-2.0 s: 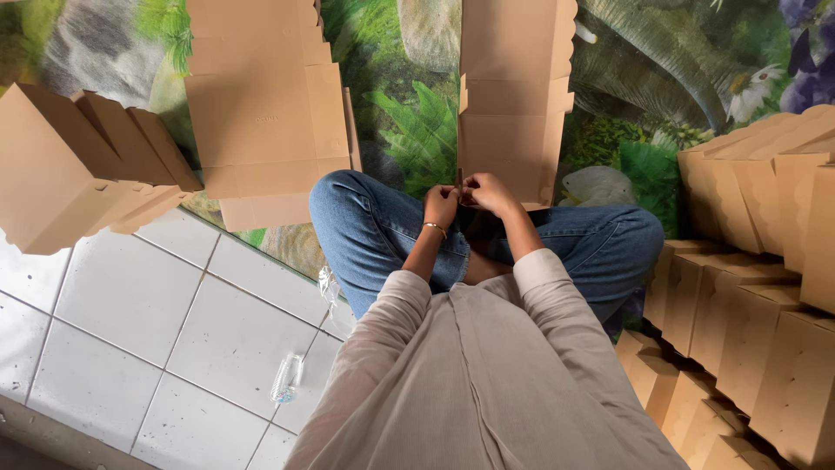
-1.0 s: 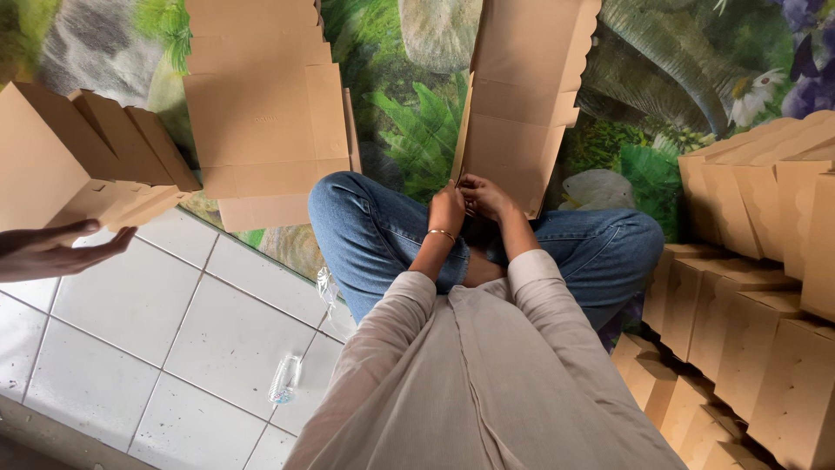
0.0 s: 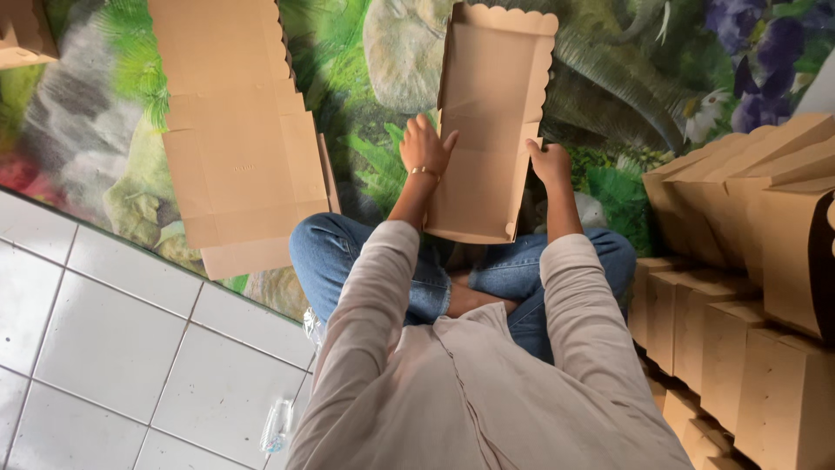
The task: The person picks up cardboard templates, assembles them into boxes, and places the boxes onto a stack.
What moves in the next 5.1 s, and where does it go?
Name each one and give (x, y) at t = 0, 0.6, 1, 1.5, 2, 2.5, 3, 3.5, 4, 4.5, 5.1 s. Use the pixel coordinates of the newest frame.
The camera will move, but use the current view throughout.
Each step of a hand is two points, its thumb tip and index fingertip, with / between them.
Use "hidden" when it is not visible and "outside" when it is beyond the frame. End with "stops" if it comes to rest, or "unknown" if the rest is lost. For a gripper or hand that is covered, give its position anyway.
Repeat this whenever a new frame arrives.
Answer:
brown cardboard box with scalloped lid: (488, 131) (477, 152) (483, 198) (481, 171) (472, 170) (478, 157) (475, 161) stops
left hand: (461, 136)/(423, 124) (435, 175)/(438, 175) (438, 189)/(437, 184) (448, 160)/(408, 146) (446, 163)/(429, 173) (440, 145)/(405, 143) (519, 180)/(503, 183) (504, 190)/(502, 187) stops
right hand: (530, 140)/(538, 164) (515, 182)/(520, 181) (513, 175)/(561, 153) (517, 151)/(517, 147) (505, 150)/(513, 154) (506, 160)/(499, 171) (519, 170)/(507, 166) (508, 193)/(514, 192) (507, 193)/(508, 206) (508, 191)/(515, 194) (504, 193)/(506, 199)

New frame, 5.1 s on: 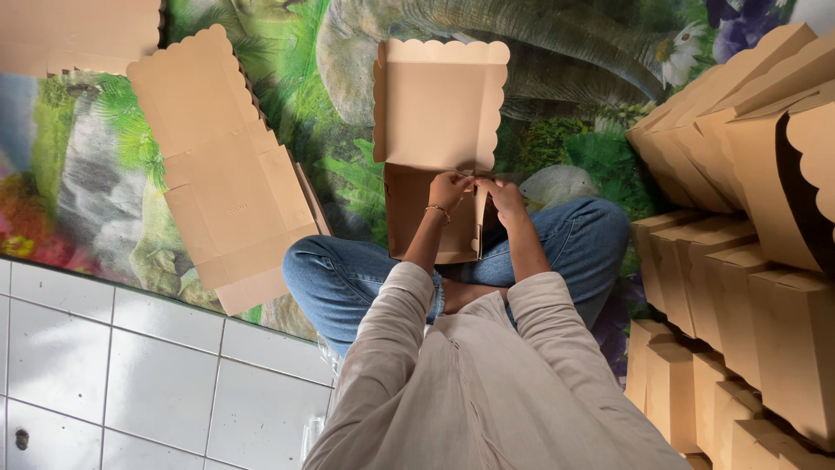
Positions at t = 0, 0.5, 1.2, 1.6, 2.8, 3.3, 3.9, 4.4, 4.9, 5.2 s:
left hand: (475, 180)/(471, 181) (476, 179)/(473, 177) (477, 178)/(472, 180) (477, 180)/(473, 180) (477, 169)/(475, 171) (443, 181)/(440, 178) (397, 172)/(398, 172) (398, 168)/(400, 168) (402, 170)/(400, 173) (402, 174)/(399, 177)
right hand: (477, 183)/(482, 188) (481, 179)/(486, 183) (474, 182)/(480, 181) (475, 182)/(482, 182) (478, 175)/(485, 175) (480, 174)/(487, 178) (388, 162)/(398, 162) (386, 179)/(391, 173) (374, 182)/(378, 179) (385, 179)/(388, 177)

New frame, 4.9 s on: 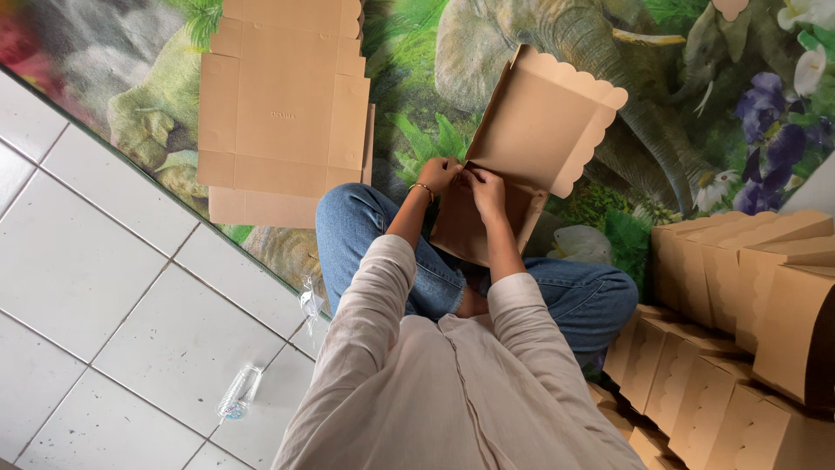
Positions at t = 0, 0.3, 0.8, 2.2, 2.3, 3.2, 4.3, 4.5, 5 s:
brown cardboard box with scalloped lid: (515, 167) (514, 168) (515, 166) (504, 166) (506, 165) (512, 255) (526, 269) (525, 265) (518, 263)
left hand: (462, 167)/(454, 168) (457, 170)/(449, 170) (455, 168)/(449, 170) (450, 170)/(450, 160) (458, 176)/(455, 161) (568, 294)/(533, 281) (589, 296)/(608, 273) (595, 292)/(585, 280) (572, 286)/(573, 285)
right hand: (458, 169)/(458, 168) (462, 171)/(463, 169) (460, 169)/(464, 167) (461, 175)/(466, 166) (467, 180)/(473, 169) (590, 272)/(591, 263) (591, 298)/(595, 290) stops

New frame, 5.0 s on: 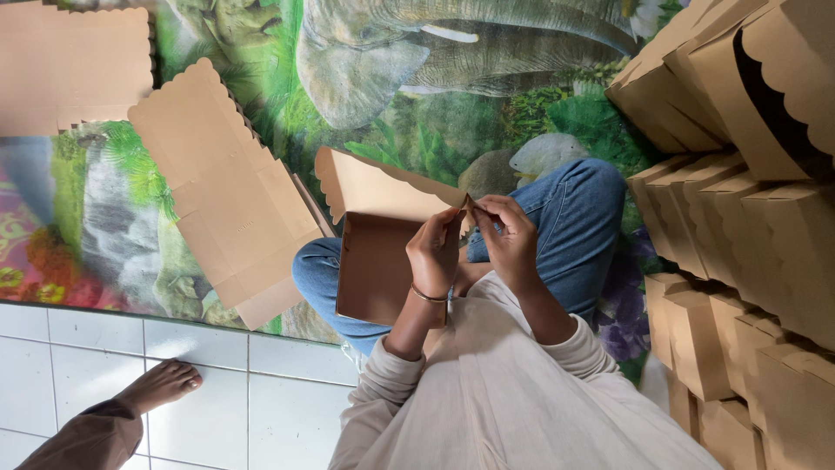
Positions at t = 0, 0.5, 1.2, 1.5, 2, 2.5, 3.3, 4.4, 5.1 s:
brown cardboard box with scalloped lid: (391, 228) (396, 222) (406, 208) (405, 208) (407, 208) (409, 209) (421, 204) (438, 200) (408, 173)
left hand: (458, 215)/(456, 214) (463, 214)/(461, 212) (468, 206)/(469, 204) (472, 209)/(472, 207) (476, 209)/(474, 210) (472, 213)/(474, 209) (479, 214)/(477, 213) (493, 214)/(490, 215) (499, 160)/(502, 162)
right hand: (475, 210)/(479, 206) (483, 209)/(478, 208) (485, 204)/(482, 205) (488, 203)/(485, 204) (488, 206)/(487, 208) (481, 211)/(487, 208) (489, 221)/(494, 217) (503, 219)/(508, 214) (507, 172)/(527, 146)

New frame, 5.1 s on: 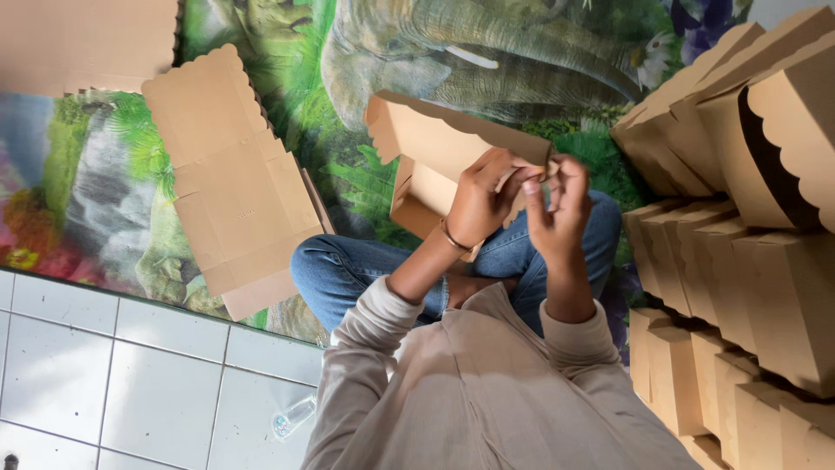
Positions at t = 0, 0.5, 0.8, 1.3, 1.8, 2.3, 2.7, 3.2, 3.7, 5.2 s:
brown cardboard box with scalloped lid: (441, 172) (445, 208) (460, 196) (443, 172) (439, 173) (432, 171) (424, 174) (423, 176) (420, 178) (428, 176)
left hand: (531, 170)/(534, 172) (508, 130)/(509, 124) (417, 135)/(392, 125) (392, 131)/(388, 110) (388, 130)/(388, 124) (384, 132)/(385, 133) (383, 138)/(385, 138) (388, 139)/(385, 139) (385, 140)/(385, 141) (384, 149)/(386, 148)
right hand: (533, 184)/(555, 162) (522, 127)/(526, 121) (529, 116)/(531, 116) (473, 109)/(493, 89) (398, 133)/(399, 130) (397, 137)/(395, 136) (397, 138)/(394, 132) (403, 143)/(401, 139) (400, 141)/(402, 142) (421, 147)/(420, 145)

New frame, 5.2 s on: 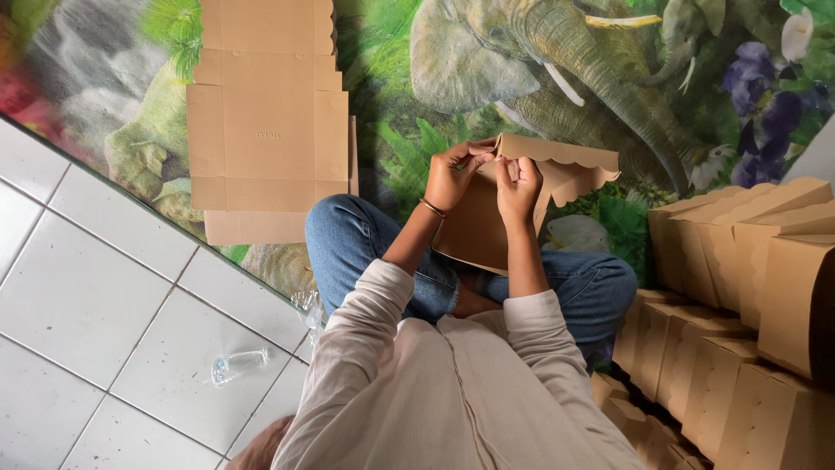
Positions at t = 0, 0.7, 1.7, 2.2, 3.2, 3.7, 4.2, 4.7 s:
brown cardboard box with scalloped lid: (511, 196) (516, 198) (514, 198) (493, 200) (487, 200) (489, 205) (492, 192) (493, 192)
left hand: (492, 154)/(495, 154) (488, 159)/(496, 127) (474, 226)/(472, 180) (475, 162)/(452, 158) (469, 147)/(446, 151) (462, 178)/(434, 184) (459, 196)/(439, 191) (464, 215)/(444, 219)
right hand: (506, 160)/(507, 158) (487, 159)/(486, 153) (569, 222)/(567, 199) (538, 179)/(552, 180) (538, 168)/(544, 159) (531, 200)/(541, 196) (526, 215)/(527, 224) (530, 220)/(526, 224)

